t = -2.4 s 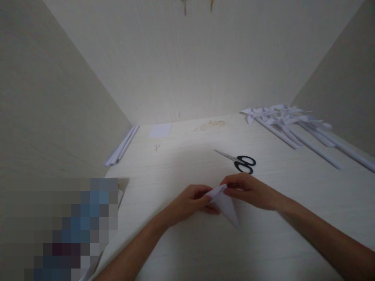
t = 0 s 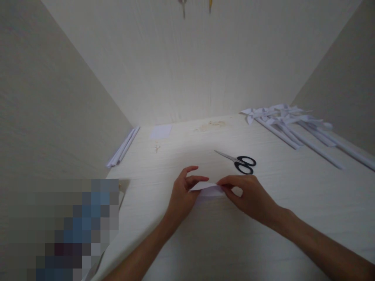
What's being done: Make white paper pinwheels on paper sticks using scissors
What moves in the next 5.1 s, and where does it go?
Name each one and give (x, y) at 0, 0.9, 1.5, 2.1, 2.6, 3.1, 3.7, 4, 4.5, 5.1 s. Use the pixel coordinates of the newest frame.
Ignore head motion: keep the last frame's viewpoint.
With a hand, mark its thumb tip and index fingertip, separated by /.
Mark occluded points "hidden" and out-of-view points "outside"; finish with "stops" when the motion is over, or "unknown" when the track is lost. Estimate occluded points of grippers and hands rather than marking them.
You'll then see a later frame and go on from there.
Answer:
white paper square: (207, 189) (207, 171) (192, 154) (192, 142) (188, 140) (197, 145) (197, 146) (197, 145) (198, 144) (205, 152)
black-handled scissors: (237, 161) (237, 161) (237, 162) (237, 156) (230, 176) (228, 181) stops
left hand: (205, 190)/(199, 169) (201, 177)/(197, 169) (196, 156)/(195, 155) (192, 144)/(192, 141) (188, 141)/(189, 137) (196, 145)/(197, 143) (197, 147)/(197, 144) (196, 147)/(198, 144) (197, 147)/(198, 144) (206, 153)/(206, 152)
right hand: (224, 187)/(215, 188) (220, 179)/(228, 176) (240, 164)/(242, 163) (240, 165)/(236, 167) (237, 189)/(230, 190) (232, 192)/(229, 193) (229, 194)/(231, 193) (225, 196)/(231, 194) (223, 195)/(235, 193) (224, 196)/(233, 192)

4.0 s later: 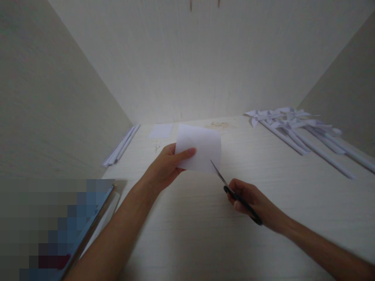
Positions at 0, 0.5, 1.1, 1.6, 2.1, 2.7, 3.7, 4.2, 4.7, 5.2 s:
white paper square: (199, 148) (200, 147) (207, 156) (207, 156) (206, 156) (195, 142) (201, 145) stops
black-handled scissors: (231, 190) (231, 190) (232, 190) (232, 189) (232, 189) (234, 182) (231, 188) stops
left hand: (198, 150)/(199, 147) (199, 151)/(199, 148) (208, 158)/(207, 156) (207, 158)/(206, 156) (202, 154)/(204, 156) (200, 150)/(197, 154) (208, 154)/(203, 145) (210, 156)/(205, 147) (210, 156)/(204, 147) (211, 156)/(206, 150)
right hand: (227, 206)/(233, 202) (224, 203)/(237, 202) (226, 205)/(236, 200) (225, 202)/(238, 200) (225, 201)/(237, 200) (236, 191)/(234, 194) (225, 197)/(231, 197) (223, 198)/(232, 197) (223, 197)/(234, 198) (223, 197)/(237, 199)

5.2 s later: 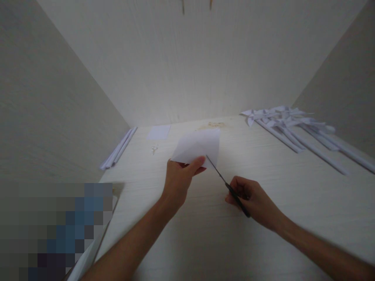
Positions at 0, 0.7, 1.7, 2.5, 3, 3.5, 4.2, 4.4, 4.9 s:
white paper square: (199, 148) (206, 151) (206, 149) (192, 141) (193, 143) (193, 144) (192, 144) (193, 143) (204, 149)
left hand: (207, 156)/(203, 151) (213, 162)/(209, 157) (194, 152)/(193, 154) (201, 154)/(198, 148) (202, 156)/(200, 155) (202, 156)/(200, 150) (202, 156)/(199, 151) (203, 157)/(200, 152) (211, 163)/(207, 153)
right hand: (220, 196)/(235, 198) (222, 195)/(237, 197) (224, 194)/(239, 194) (229, 192)/(232, 198) (226, 194)/(231, 197) (223, 194)/(229, 197) stops

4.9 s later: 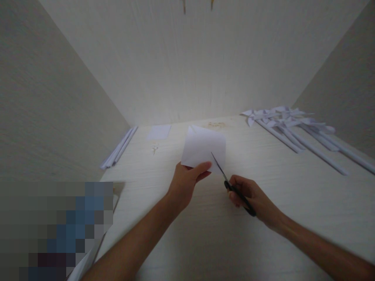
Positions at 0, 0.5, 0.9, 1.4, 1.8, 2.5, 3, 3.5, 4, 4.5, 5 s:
white paper square: (204, 148) (205, 147) (207, 148) (211, 151) (195, 138) (197, 141) (197, 141) (197, 142) (208, 148) (206, 149) (182, 143)
left hand: (212, 162)/(208, 153) (212, 162)/(208, 152) (200, 153)/(200, 151) (205, 162)/(203, 157) (197, 151)/(194, 144) (200, 152)/(197, 146) (200, 153)/(197, 146) (200, 154)/(197, 146) (209, 161)/(207, 159) (209, 161)/(207, 158) (186, 149)/(182, 145)
right hand: (222, 195)/(233, 195) (222, 194)/(238, 196) (221, 194)/(238, 196) (231, 186)/(235, 192) (220, 196)/(228, 195) (219, 196)/(229, 195) (221, 195)/(230, 196) (221, 195)/(236, 197) (221, 195)/(231, 195) (221, 193)/(236, 196) (229, 190)/(233, 192)

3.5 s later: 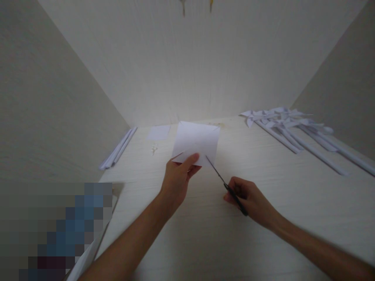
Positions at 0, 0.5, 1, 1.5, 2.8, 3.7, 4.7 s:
white paper square: (196, 143) (207, 149) (206, 150) (182, 144) (204, 168) (203, 166) (179, 151)
black-handled scissors: (226, 186) (228, 185) (227, 185) (228, 184) (230, 171) (234, 171) (221, 188)
left hand: (199, 155)/(196, 147) (208, 162)/(206, 159) (208, 161)/(206, 159) (186, 150)/(181, 146) (213, 175)/(210, 171) (211, 173)/(208, 174) (194, 154)/(191, 151)
right hand: (220, 195)/(235, 198) (220, 196)/(230, 196) (220, 194)/(235, 196) (229, 191)/(232, 193) (218, 184)/(227, 180) (219, 188)/(228, 179) (214, 200)/(225, 198)

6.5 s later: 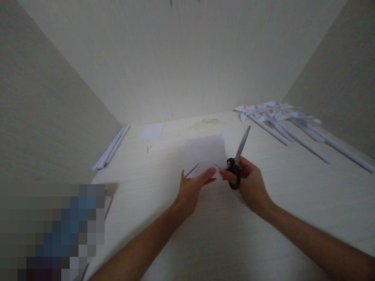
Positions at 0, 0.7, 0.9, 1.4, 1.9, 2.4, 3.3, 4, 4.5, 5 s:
white paper square: (204, 156) (207, 161) (196, 153) (196, 153) (203, 157) (183, 149) (176, 144) (207, 159) (212, 165) (199, 156)
black-handled scissors: (237, 161) (251, 147) (235, 160) (230, 168) (233, 165) (224, 169) (216, 183) (241, 161) (249, 151) (226, 172)
left hand: (214, 167)/(213, 163) (216, 174)/(210, 159) (209, 164)/(203, 155) (209, 165)/(205, 159) (215, 169)/(209, 158) (197, 157)/(192, 151) (191, 152)/(186, 144) (207, 163)/(206, 161) (218, 177)/(215, 167) (209, 162)/(200, 149)
right hand: (219, 173)/(229, 169) (232, 155)/(239, 155) (217, 173)/(225, 167) (215, 185)/(223, 173) (216, 180)/(226, 172) (213, 177)/(221, 180) (208, 193)/(220, 193) (223, 170)/(231, 167) (233, 158)/(238, 157) (211, 188)/(220, 178)

